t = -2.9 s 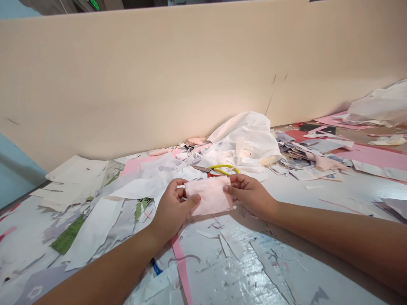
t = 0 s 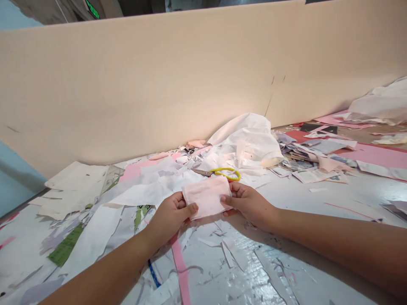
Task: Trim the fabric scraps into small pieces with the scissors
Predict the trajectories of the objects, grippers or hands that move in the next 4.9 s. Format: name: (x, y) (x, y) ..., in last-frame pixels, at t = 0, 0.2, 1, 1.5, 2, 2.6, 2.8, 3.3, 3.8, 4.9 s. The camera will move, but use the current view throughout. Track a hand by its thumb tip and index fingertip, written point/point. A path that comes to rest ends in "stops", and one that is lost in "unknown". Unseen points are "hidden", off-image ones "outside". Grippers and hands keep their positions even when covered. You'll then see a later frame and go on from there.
folded pale pink and lilac fabric piece: (208, 197) (208, 197) (206, 198) (206, 198) (209, 203) (211, 210) (211, 218) (208, 213) stops
left hand: (199, 203)/(197, 198) (200, 206)/(198, 199) (202, 207)/(199, 195) (202, 210)/(197, 196) (199, 203)/(199, 200) (198, 201)/(196, 209) stops
right hand: (219, 198)/(217, 193) (219, 197)/(215, 191) (218, 197)/(217, 194) (218, 206)/(216, 201) (219, 199)/(217, 197) (222, 192)/(225, 196) (220, 195)/(224, 199) (222, 197)/(227, 199) (223, 192)/(230, 198) (223, 192)/(226, 197)

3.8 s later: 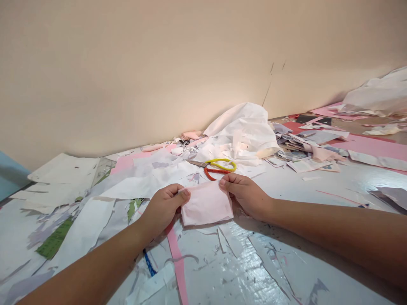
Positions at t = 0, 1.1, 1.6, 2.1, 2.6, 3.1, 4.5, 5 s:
folded pale pink and lilac fabric piece: (206, 204) (204, 204) (206, 206) (202, 196) (201, 190) (197, 188) (179, 173) (184, 179)
scissors with yellow and red handles: (214, 167) (214, 167) (214, 167) (214, 167) (214, 167) (214, 167) (222, 172) (224, 174)
left hand: (191, 189)/(186, 201) (192, 191)/(188, 200) (190, 191)/(186, 192) (185, 189)/(180, 190) (185, 185)/(183, 186) (191, 195)/(190, 197) (179, 183)/(174, 185) (184, 188)/(184, 188)
right hand: (218, 181)/(225, 188) (218, 182)/(222, 187) (215, 186)/(218, 189) (214, 191)/(214, 188) (215, 181)/(221, 185) (214, 184)/(223, 187) (226, 178)/(232, 173) (199, 173)/(202, 188)

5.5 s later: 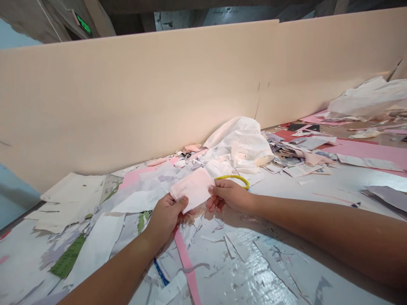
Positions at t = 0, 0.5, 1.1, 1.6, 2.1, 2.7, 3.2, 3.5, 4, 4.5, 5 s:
folded pale pink and lilac fabric piece: (193, 189) (193, 190) (199, 226) (199, 226) (199, 225) (197, 219) (194, 197) (191, 191) (192, 187) (193, 188) (196, 197)
left hand: (192, 196)/(190, 190) (190, 197)/(189, 191) (196, 198)/(192, 206) (190, 196)/(191, 208) (190, 196)/(190, 208) (189, 194)/(186, 199) (193, 197)/(195, 193) (190, 195)/(192, 191) (197, 201)/(195, 198) (195, 202)/(193, 197) (191, 198)/(195, 194)
right hand: (207, 188)/(211, 195) (208, 189)/(213, 194) (201, 202)/(206, 203) (201, 199)/(206, 203) (202, 197)/(206, 204) (201, 191)/(209, 200) (200, 198)/(206, 203) (197, 201)/(207, 207) (198, 202)/(206, 210) (201, 203)/(206, 210) (202, 203)/(203, 207)

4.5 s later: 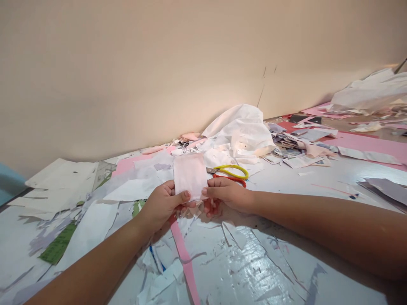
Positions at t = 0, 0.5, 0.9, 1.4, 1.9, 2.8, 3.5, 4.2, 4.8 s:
folded pale pink and lilac fabric piece: (191, 176) (194, 186) (201, 196) (198, 213) (207, 222) (208, 227) (208, 222) (189, 190) (191, 185)
left hand: (193, 190)/(191, 186) (189, 187)/(192, 182) (192, 196)/(195, 199) (190, 189)/(189, 195) (193, 190)/(189, 201) (190, 189)/(190, 202) (195, 196)/(189, 205) (173, 180)/(171, 184) (189, 187)/(183, 187)
right hand: (199, 191)/(205, 199) (201, 191)/(201, 195) (206, 177)/(206, 184) (201, 185)/(203, 192) (202, 192)/(209, 195) (199, 200)/(209, 202) (199, 191)/(204, 194) (201, 189)/(204, 191) (199, 194)/(198, 190)

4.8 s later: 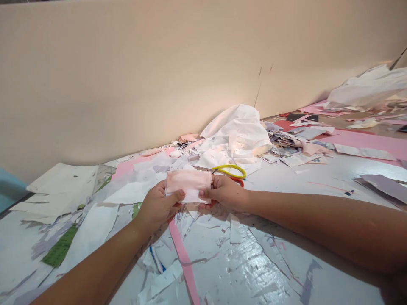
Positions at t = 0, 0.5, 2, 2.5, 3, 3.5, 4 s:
folded pale pink and lilac fabric piece: (189, 186) (194, 205) (188, 185) (194, 173) (193, 197) (190, 192) (183, 181)
left hand: (187, 188)/(182, 188) (187, 205)/(186, 193) (187, 190)/(184, 188) (178, 181)/(179, 184) (181, 187)/(173, 180) (186, 193)/(189, 188) (182, 187)/(180, 178)
right hand: (196, 195)/(196, 191) (204, 192)/(199, 185) (197, 196)/(199, 193) (204, 179)/(200, 179) (205, 176)/(200, 173) (203, 185)/(200, 178) (224, 176)/(225, 173)

